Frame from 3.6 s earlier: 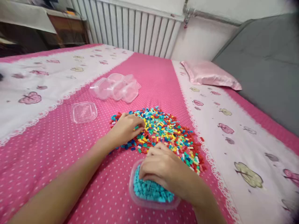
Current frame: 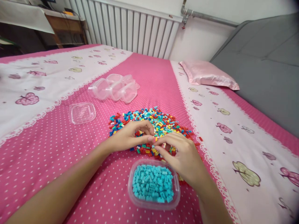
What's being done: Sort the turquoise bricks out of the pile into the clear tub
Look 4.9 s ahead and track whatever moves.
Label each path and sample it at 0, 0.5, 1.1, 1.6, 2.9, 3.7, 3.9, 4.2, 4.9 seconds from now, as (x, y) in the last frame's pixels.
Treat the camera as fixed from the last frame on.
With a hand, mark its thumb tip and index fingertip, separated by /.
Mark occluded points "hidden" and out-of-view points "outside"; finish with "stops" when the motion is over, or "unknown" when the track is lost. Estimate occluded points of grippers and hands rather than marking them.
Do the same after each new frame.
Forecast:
small turquoise brick: hidden hidden hidden hidden (155, 139) (155, 173) hidden hidden hidden
left hand: (156, 138)/(153, 137) (153, 129)/(150, 136) (148, 126)/(146, 130) (150, 140)/(151, 139) (157, 141)/(152, 141) (152, 136)/(149, 138) (151, 136)/(148, 137) (151, 136)/(149, 137) (149, 132)/(146, 134)
right hand: (155, 147)/(154, 149) (148, 169)/(151, 170) (145, 175)/(147, 172) (151, 153)/(155, 158) (159, 140)/(158, 142) (156, 174)/(154, 174) (154, 177)/(154, 175) (150, 182)/(153, 175) (149, 179)/(151, 177)

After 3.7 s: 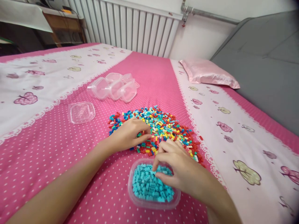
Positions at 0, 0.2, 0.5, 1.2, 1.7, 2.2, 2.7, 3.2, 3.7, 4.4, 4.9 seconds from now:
small turquoise brick: hidden hidden hidden hidden hidden hidden hidden (156, 134) (159, 152) hidden hidden
left hand: (152, 136)/(149, 137) (151, 135)/(148, 136) (151, 135)/(148, 136) (149, 132)/(146, 134) (151, 140)/(151, 135) (146, 133)/(147, 133) (148, 133)/(149, 134) (155, 135)/(154, 134) (157, 139)/(152, 136) (145, 121)/(146, 118) (140, 122)/(139, 124)
right hand: (156, 173)/(154, 174) (154, 176)/(155, 174) (150, 181)/(153, 175) (149, 179)/(151, 176) (166, 131)/(168, 133) (180, 124)/(180, 126) (176, 126)/(176, 128) (164, 133)/(161, 132) (159, 152)/(162, 154) (152, 169)/(153, 174) (152, 174)/(153, 176)

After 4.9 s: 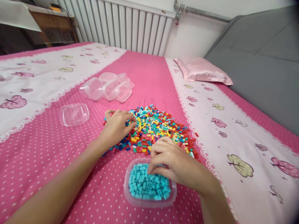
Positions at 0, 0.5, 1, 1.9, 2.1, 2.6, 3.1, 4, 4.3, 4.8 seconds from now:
left hand: (135, 122)/(135, 124) (135, 134)/(136, 135) (136, 132)/(136, 133) (146, 140)/(147, 141) (149, 141)/(148, 142) (146, 132)/(145, 134) (143, 128)/(143, 130) (111, 108)/(109, 112) (110, 113)/(114, 115) (124, 126)/(122, 127)
right hand: (149, 174)/(149, 176) (149, 168)/(151, 173) (149, 164)/(151, 168) (148, 143)/(149, 144) (150, 142)/(151, 142) (152, 171)/(155, 175) (156, 172)/(158, 174) (154, 156)/(158, 160) (155, 147)/(157, 152) (152, 147)/(155, 154)

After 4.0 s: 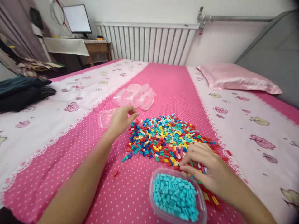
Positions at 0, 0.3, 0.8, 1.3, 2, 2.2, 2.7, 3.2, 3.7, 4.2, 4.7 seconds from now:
small turquoise brick: hidden hidden hidden hidden hidden hidden hidden (173, 158) (182, 175) hidden hidden
left hand: (139, 114)/(137, 117) (137, 118)/(140, 120) (148, 131)/(146, 132) (146, 133)/(144, 132) (149, 133)/(149, 135) (149, 130)/(148, 134) (173, 152)/(169, 153) (177, 161)/(172, 154) (175, 149)/(175, 149) (174, 146)/(175, 147) (174, 144)/(174, 145)
right hand: (180, 166)/(185, 171) (181, 157)/(184, 162) (178, 156)/(181, 163) (177, 156)/(178, 162) (176, 156)/(178, 162) (177, 156)/(179, 163) (172, 156)/(170, 153) (175, 156)/(175, 161) (180, 172)/(182, 175) (185, 199)/(183, 198) (185, 197)/(182, 203)

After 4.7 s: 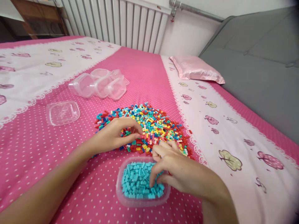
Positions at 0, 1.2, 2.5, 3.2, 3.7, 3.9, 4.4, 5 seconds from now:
small turquoise brick: hidden hidden hidden (137, 138) (142, 151) (141, 162) hidden hidden
left hand: (141, 135)/(142, 136) (125, 123)/(127, 125) (123, 126)/(122, 129) (135, 138)/(137, 135) (140, 154)/(140, 147) (138, 142)/(137, 140) (136, 133)/(137, 133) (137, 133)/(137, 134)
right hand: (153, 183)/(149, 189) (151, 190)/(153, 190) (146, 163)/(146, 168) (147, 146)/(143, 144) (140, 153)/(141, 154) (139, 163)/(142, 165) (136, 189)/(135, 192) (131, 193)/(132, 193)

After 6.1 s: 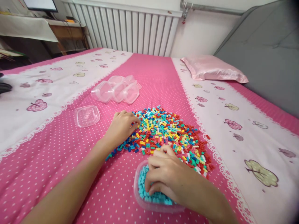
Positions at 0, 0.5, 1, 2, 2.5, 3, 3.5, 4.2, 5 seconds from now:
small turquoise brick: hidden hidden (157, 144) (156, 156) hidden hidden hidden hidden hidden
left hand: (138, 124)/(139, 125) (138, 127)/(139, 128) (159, 146)/(158, 138) (156, 154)/(154, 149) (154, 141)/(154, 139) (154, 140)/(154, 139) (155, 137)/(154, 136) (135, 117)/(135, 118) (145, 127)/(147, 126)
right hand: (146, 189)/(151, 195) (147, 177)/(150, 179) (163, 141)/(159, 135) (159, 158)/(159, 161) (151, 194)/(155, 198) (154, 197)/(159, 196) (152, 194)/(158, 197) (153, 190)/(158, 196) (163, 145)/(161, 151)

